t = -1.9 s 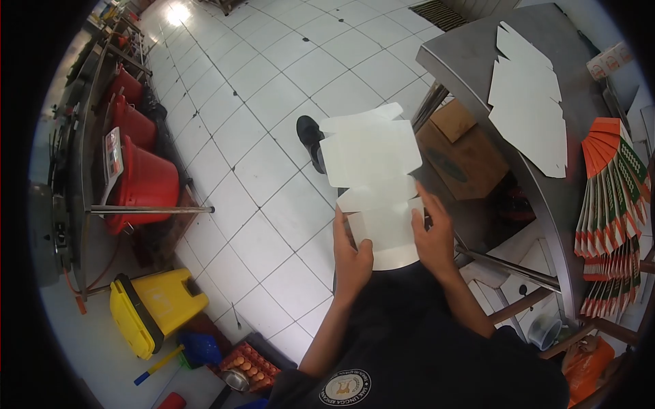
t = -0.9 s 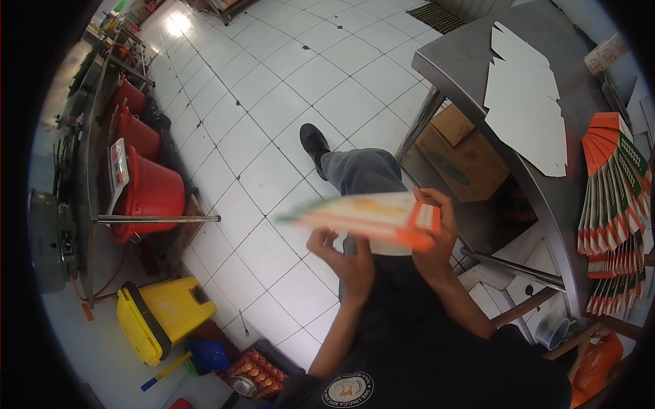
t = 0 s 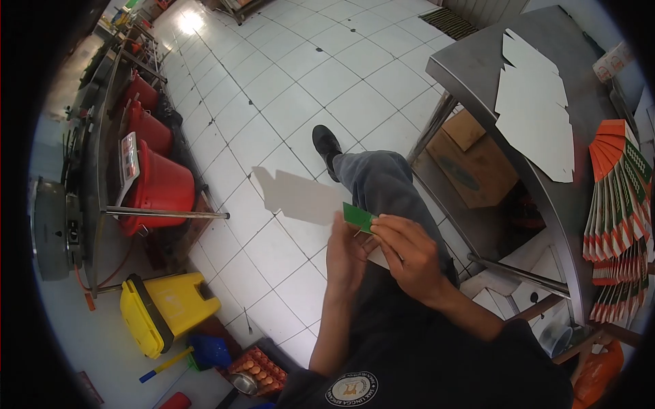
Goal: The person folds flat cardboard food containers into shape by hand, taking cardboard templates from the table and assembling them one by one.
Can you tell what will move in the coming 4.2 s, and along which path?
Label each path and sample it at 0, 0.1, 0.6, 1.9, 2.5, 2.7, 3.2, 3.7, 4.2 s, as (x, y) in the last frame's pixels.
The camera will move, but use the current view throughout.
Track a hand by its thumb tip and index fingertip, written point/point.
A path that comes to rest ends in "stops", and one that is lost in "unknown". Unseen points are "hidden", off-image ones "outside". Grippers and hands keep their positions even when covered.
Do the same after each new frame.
orange, green and white cardboard food box: (333, 209) (339, 209) (348, 252) (422, 208) (431, 203) (436, 208) (415, 208) (442, 199) (435, 211)
left hand: (338, 217)/(364, 216) (344, 208)/(364, 214) (389, 237)/(386, 232) (368, 226)/(361, 197) (387, 235)/(373, 212) (379, 234)/(366, 221) (369, 228)/(363, 221) (394, 223)/(385, 213) (386, 226)/(377, 219)
right hand: (380, 238)/(377, 226) (386, 234)/(385, 222) (398, 225)/(397, 221) (403, 220)/(404, 207) (401, 224)/(399, 206) (400, 231)/(399, 214) (392, 222)/(391, 211) (410, 200)/(410, 197) (398, 216)/(392, 205)

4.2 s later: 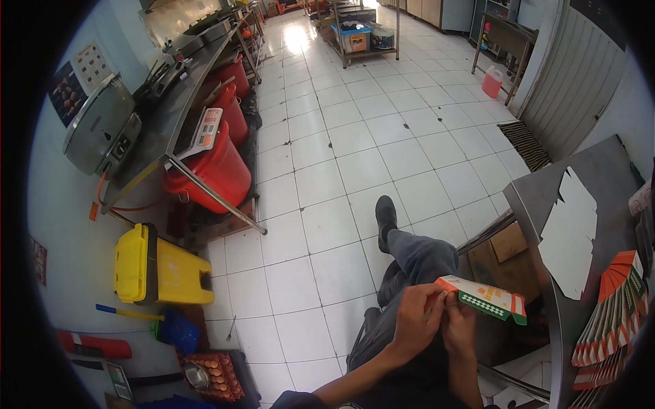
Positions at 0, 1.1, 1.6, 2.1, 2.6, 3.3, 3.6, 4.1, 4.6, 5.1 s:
orange, green and white cardboard food box: (479, 297) (487, 291) (489, 296) (486, 290) (455, 297) (438, 295) (432, 300) (427, 295) (428, 298) (435, 311)
left hand: (443, 297)/(440, 290) (459, 297)/(457, 289) (452, 294)/(447, 288) (444, 300)/(439, 290) (428, 299)/(415, 280) (421, 286)/(410, 283) (435, 286)/(427, 276) (417, 251)/(409, 238) (436, 258)/(432, 252) (435, 274)/(435, 267)
right hand: (450, 294)/(446, 285) (466, 290)/(466, 283) (461, 293)/(460, 284) (452, 300)/(455, 288) (443, 300)/(442, 293) (460, 290)/(464, 286) (447, 290)/(454, 285) (442, 275)/(464, 250) (445, 276)/(456, 255) (455, 284)/(460, 270)

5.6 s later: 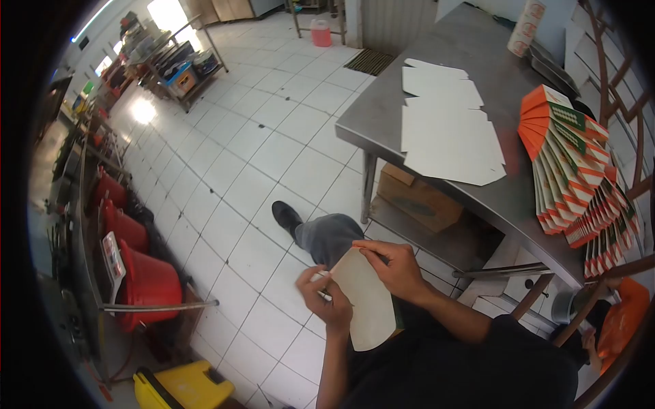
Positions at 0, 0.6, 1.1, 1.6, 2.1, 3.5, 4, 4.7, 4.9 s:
orange, green and white cardboard food box: (366, 297) (327, 269) (326, 288) (325, 289) (319, 295) (336, 272) (346, 272) stops
left hand: (329, 278)/(326, 276) (311, 280)/(324, 265) (337, 287)/(336, 278) (345, 292)/(343, 288) (337, 294)/(328, 287) (309, 267)/(298, 261) (322, 282)/(318, 282) (329, 285)/(329, 288) (333, 284)/(328, 284)
right hand: (363, 254)/(357, 239) (350, 277)/(337, 264) (348, 286)/(344, 276) (347, 286)/(349, 278) (342, 298)/(341, 288) (365, 242)/(373, 241) (339, 275)/(336, 268) (346, 277)/(339, 271) (347, 267)/(345, 260)

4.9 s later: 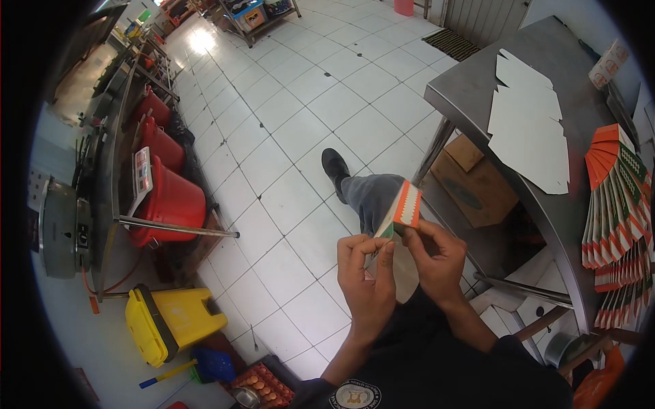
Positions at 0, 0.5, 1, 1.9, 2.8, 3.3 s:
orange, green and white cardboard food box: (403, 233) (410, 241) (414, 241) (406, 299) (390, 266) (412, 315)
left hand: (391, 245)/(385, 243) (391, 242)/(387, 246) (399, 252)/(385, 255) (385, 240)/(380, 255) (382, 258)/(378, 270) (411, 314)/(399, 303)
right hand: (407, 231)/(406, 223) (394, 245)/(393, 243) (399, 249)/(393, 242) (400, 240)/(404, 250) (402, 220)/(397, 235) (403, 295)/(397, 318)

